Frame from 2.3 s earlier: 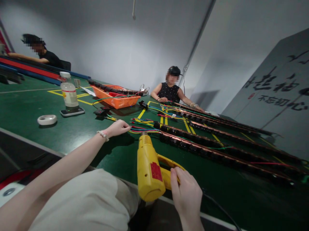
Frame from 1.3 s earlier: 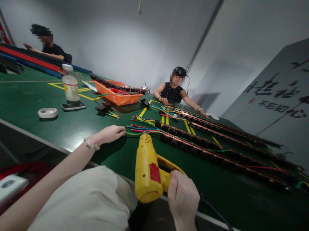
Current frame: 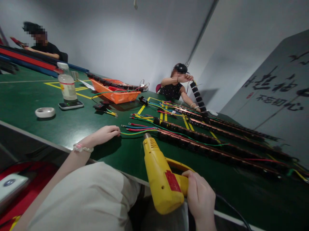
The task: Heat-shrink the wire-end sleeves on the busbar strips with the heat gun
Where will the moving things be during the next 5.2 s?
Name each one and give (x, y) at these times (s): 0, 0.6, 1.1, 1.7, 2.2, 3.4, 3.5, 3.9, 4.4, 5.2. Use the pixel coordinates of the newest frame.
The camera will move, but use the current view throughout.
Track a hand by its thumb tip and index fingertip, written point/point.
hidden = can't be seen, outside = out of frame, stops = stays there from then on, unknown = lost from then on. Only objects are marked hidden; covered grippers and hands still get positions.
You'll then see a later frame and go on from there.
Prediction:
yellow heat gun: (162, 176) (163, 170) (135, 171) (141, 165) (144, 164) (148, 158) (151, 159) (151, 159) (146, 157) (131, 158)
left hand: (120, 132)/(119, 137) (121, 131)/(117, 139) (123, 129)/(119, 135) (128, 131)/(128, 130) (133, 127)/(131, 129) (131, 121)/(128, 125) stops
right hand: (191, 175)/(183, 179) (188, 173)/(182, 177) (162, 170)/(158, 176) (168, 163)/(162, 168) (149, 188)/(159, 164) (150, 182)/(166, 164) (152, 182)/(169, 164) (153, 181)/(168, 166) (131, 183)/(156, 145) (116, 188)/(141, 146)

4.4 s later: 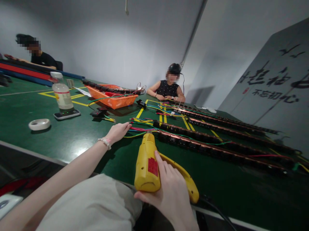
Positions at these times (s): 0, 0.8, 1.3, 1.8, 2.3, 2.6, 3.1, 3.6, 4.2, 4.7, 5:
yellow heat gun: (148, 164) (133, 167) (153, 165) (149, 165) (132, 168) (133, 167) (153, 163) (150, 163) (124, 155) (132, 155) (146, 156)
right hand: (134, 196)/(158, 151) (118, 202)/(142, 153) (141, 199)/(161, 154) (135, 200)/(158, 154) (117, 202)/(141, 155) (119, 203)/(142, 155) (143, 187)/(162, 154) (139, 188)/(159, 152) (109, 184)/(133, 145) (121, 181)/(139, 147) (135, 179)/(153, 149)

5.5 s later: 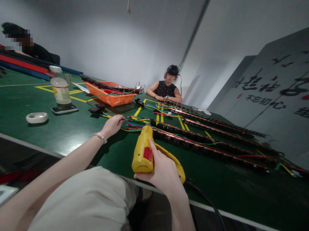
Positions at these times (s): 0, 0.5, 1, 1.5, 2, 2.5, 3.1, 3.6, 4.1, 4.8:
yellow heat gun: (144, 151) (117, 148) (124, 148) (145, 151) (147, 153) (128, 149) (118, 148) (137, 151) (147, 153) (119, 145)
right hand: (137, 176)/(152, 139) (107, 176)/(125, 135) (114, 176)/(131, 137) (138, 175)/(152, 140) (139, 179)/(153, 143) (116, 176)/(135, 137) (105, 175)/(124, 136) (128, 177)/(144, 139) (137, 178)/(152, 141) (104, 172)/(126, 134)

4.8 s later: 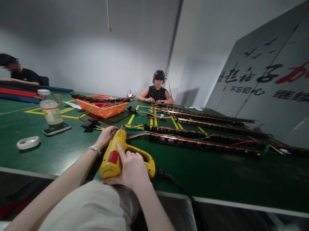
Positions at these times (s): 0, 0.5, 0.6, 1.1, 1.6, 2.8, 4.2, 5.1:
yellow heat gun: (113, 155) (119, 158) (124, 158) (139, 157) (126, 158) (135, 157) (112, 158) (138, 158)
left hand: (116, 130)/(119, 130) (115, 129)/(119, 128) (115, 129)/(119, 128) (116, 129)/(119, 129) (116, 130)/(118, 129) (116, 128)/(118, 128) (117, 128)/(119, 129) (124, 138)/(121, 133)
right hand: (100, 185)/(119, 143) (109, 187)/(124, 145) (115, 187)/(129, 145) (133, 184)/(145, 146) (117, 188)/(132, 145) (128, 184)/(140, 145) (104, 183)/(119, 145) (134, 185)/(143, 147)

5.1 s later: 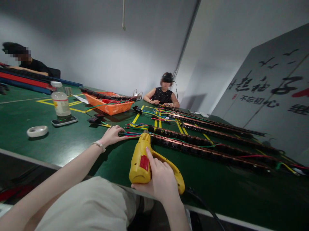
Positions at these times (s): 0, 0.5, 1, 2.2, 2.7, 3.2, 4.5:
yellow heat gun: (141, 160) (142, 160) (142, 161) (176, 176) (177, 176) (179, 178) (174, 178)
black connector with yellow-sleeved wire: (99, 117) (101, 118) (102, 119) (135, 142) (138, 147) (146, 144) (142, 139)
left hand: (128, 137)/(125, 132) (116, 121)/(116, 121) (107, 123)/(106, 120) (139, 147)/(134, 143) (136, 150)/(140, 146) (148, 147)/(151, 140) (143, 144)/(143, 137)
right hand: (135, 187)/(148, 149) (134, 188)/(148, 149) (132, 190)/(148, 148) (173, 209)/(180, 161) (172, 210)/(181, 162) (175, 211)/(184, 163) (168, 204)/(179, 164)

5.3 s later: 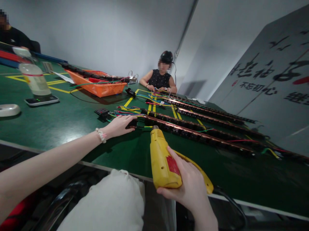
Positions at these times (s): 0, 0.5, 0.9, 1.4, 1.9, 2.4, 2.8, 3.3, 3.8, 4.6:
yellow heat gun: (165, 161) (165, 161) (164, 160) (146, 161) (162, 160) (164, 159) (148, 162) (151, 162) (162, 160) (154, 162)
right hand: (158, 188)/(170, 147) (160, 182)/(172, 148) (156, 181)/(171, 148) (134, 190)/(155, 146) (153, 184)/(169, 148) (157, 179)/(171, 147) (137, 191)/(155, 148) (138, 197)/(157, 150) (154, 187)/(168, 149) (143, 194)/(160, 150)

